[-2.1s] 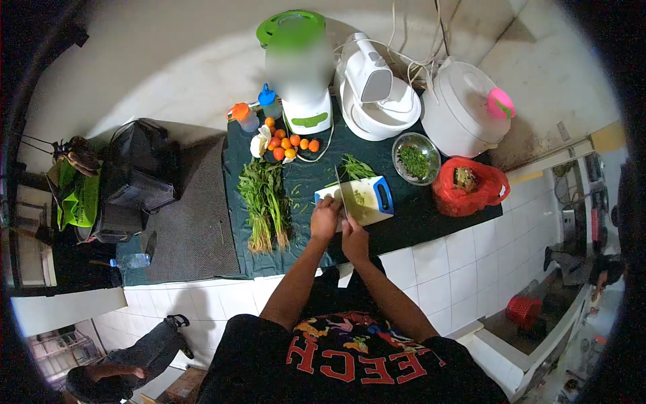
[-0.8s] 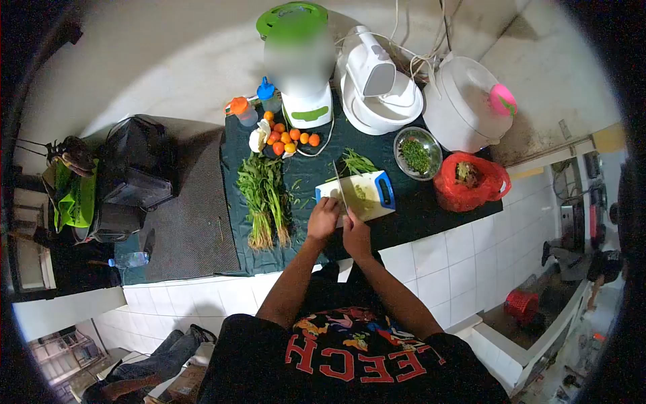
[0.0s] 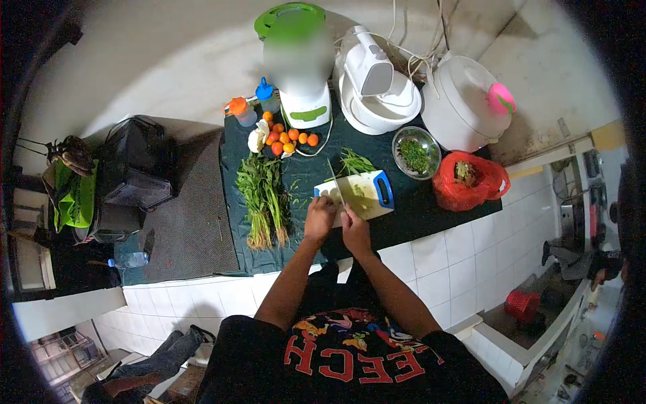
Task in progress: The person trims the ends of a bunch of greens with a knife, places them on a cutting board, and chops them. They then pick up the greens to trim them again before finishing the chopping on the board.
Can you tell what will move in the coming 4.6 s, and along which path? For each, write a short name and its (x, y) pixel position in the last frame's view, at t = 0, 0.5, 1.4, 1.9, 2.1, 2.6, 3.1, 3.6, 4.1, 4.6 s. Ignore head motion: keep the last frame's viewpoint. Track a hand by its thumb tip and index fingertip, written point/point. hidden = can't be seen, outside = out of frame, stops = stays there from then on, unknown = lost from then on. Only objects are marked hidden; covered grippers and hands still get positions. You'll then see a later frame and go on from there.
long knife with purple handle: (338, 190) (337, 191) (360, 209) (363, 207) (358, 212) (351, 218) (366, 206) (357, 212) (355, 203) (352, 200)
thin green stalk: hidden hidden hidden hidden (339, 170) (336, 171) (337, 186) (349, 195) stops
left hand: (334, 209)/(335, 204) (331, 211)/(334, 205) (333, 186)/(332, 182) (329, 176)/(329, 175) (330, 176)/(328, 176) (326, 178)/(321, 174) (343, 204)/(339, 194) (340, 207)/(342, 202) stops
right hand: (344, 211)/(346, 201) (344, 213)/(346, 203) (363, 230)/(366, 219) (370, 230)/(372, 218) (368, 238)/(369, 226) (365, 245)/(365, 232) (374, 233)/(375, 222) (367, 238)/(368, 226) (360, 227)/(362, 216) (357, 223)/(359, 211)

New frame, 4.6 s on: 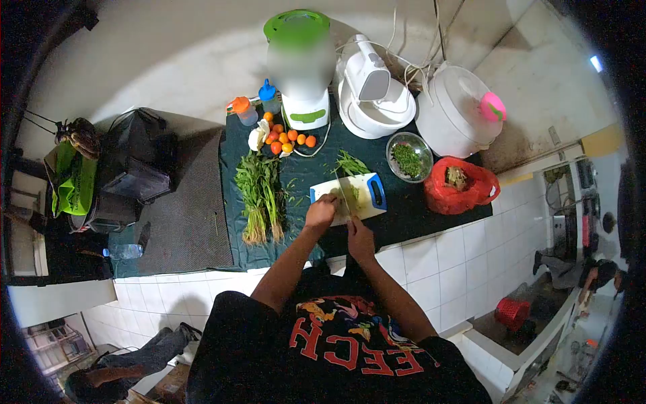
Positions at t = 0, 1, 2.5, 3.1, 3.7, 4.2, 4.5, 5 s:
long knife with purple handle: (346, 199) (339, 199) (336, 191) (335, 192) stops
right hand: (350, 221)/(353, 210) (343, 219)/(344, 213) (342, 210)/(344, 203) (339, 210)/(342, 202) (339, 216)/(342, 210) stops

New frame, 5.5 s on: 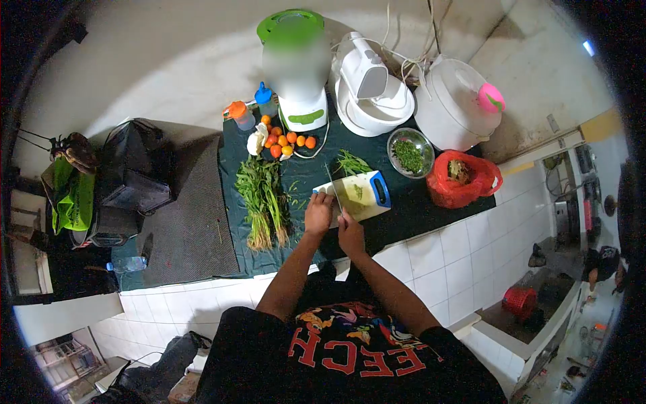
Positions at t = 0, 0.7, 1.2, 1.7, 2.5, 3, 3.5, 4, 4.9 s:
long knife with purple handle: (335, 194) (334, 196) (334, 197) (336, 201) (346, 203) (345, 198) (345, 198) (370, 200) (364, 218)
left hand: (332, 200)/(331, 195) (331, 206)/(330, 199) (332, 204)/(330, 198) (333, 203)/(332, 199) (336, 211)/(338, 204) (337, 212)/(339, 205) (342, 211)/(342, 205) (357, 211)/(359, 196) (348, 176)/(348, 173)
right hand: (340, 215)/(343, 207) (339, 215)/(342, 206) (339, 219)/(343, 209) (345, 224)/(348, 213) (357, 224)/(358, 215) (356, 218)/(356, 210) (361, 217)/(359, 208) (384, 215)/(384, 207) (386, 226)/(384, 220)

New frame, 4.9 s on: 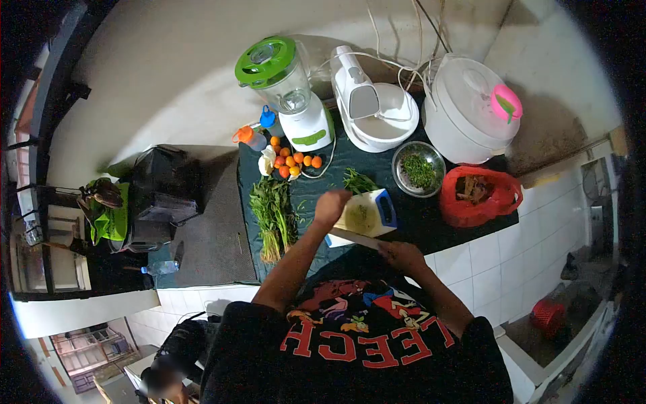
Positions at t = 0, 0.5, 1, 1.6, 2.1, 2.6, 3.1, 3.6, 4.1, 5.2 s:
long knife with purple handle: (361, 240) (353, 239) (370, 233) (372, 222) (373, 225) (374, 204) (350, 208) (344, 213) (338, 216) (317, 234)
slender green stem: hidden hidden (332, 186) (338, 200) (343, 215) (348, 229) (330, 239) (327, 242) (331, 244) (334, 260)
left hand: (348, 198)/(349, 194) (340, 184)/(341, 179) (328, 192)/(325, 176) (336, 198)/(339, 198) (343, 217)/(342, 213) (350, 232)/(353, 222) (338, 238)/(340, 225) (337, 243)/(337, 232) (337, 243)/(336, 233) (328, 260)/(319, 220)
right hand: (382, 250)/(384, 243) (370, 247)/(369, 242) (383, 244)/(381, 241) (395, 236)/(395, 235) (395, 242)/(397, 240) (401, 236)/(386, 227) (381, 248)/(357, 258) (371, 254)/(347, 239) (367, 256)/(345, 250) (359, 282)/(337, 256)

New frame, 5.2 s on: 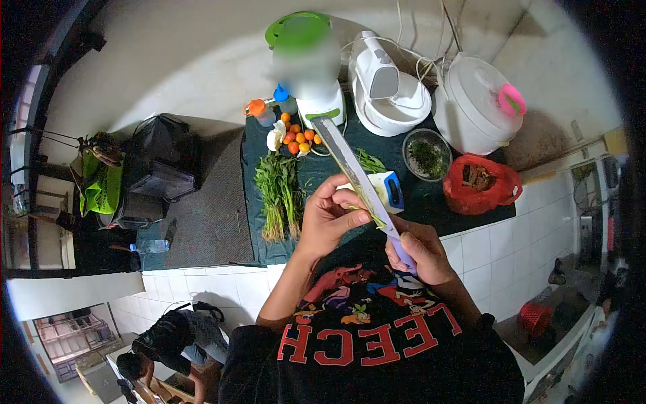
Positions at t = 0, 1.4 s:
left hand: (368, 214)/(356, 175) (355, 209)/(341, 169)
right hand: (405, 232)/(374, 212) (394, 222)/(367, 205)

